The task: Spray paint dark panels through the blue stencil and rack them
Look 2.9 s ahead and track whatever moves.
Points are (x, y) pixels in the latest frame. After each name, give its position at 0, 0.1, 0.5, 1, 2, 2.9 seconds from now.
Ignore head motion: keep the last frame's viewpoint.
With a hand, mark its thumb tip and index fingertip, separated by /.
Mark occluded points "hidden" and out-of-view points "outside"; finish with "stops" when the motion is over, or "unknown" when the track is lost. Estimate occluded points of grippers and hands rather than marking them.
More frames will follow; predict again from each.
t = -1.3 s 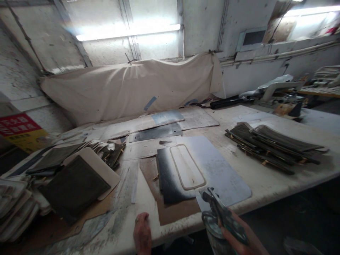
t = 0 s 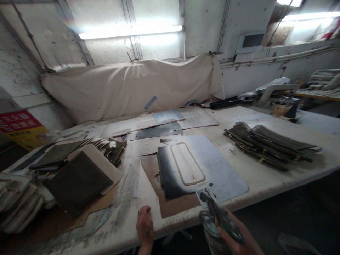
metal spray gun: (214, 218) (215, 220) (226, 220) (229, 218) (200, 240) (222, 218)
left hand: (147, 212)/(150, 210) (147, 212)/(150, 211) (149, 212)/(152, 210) (148, 211)/(151, 209) (140, 218)/(144, 215) (149, 209)/(152, 208)
right hand: (215, 225)/(212, 215) (216, 227)/(213, 219) (228, 224)/(224, 213) (229, 221)/(227, 215) (201, 243)/(198, 231) (222, 221)/(218, 210)

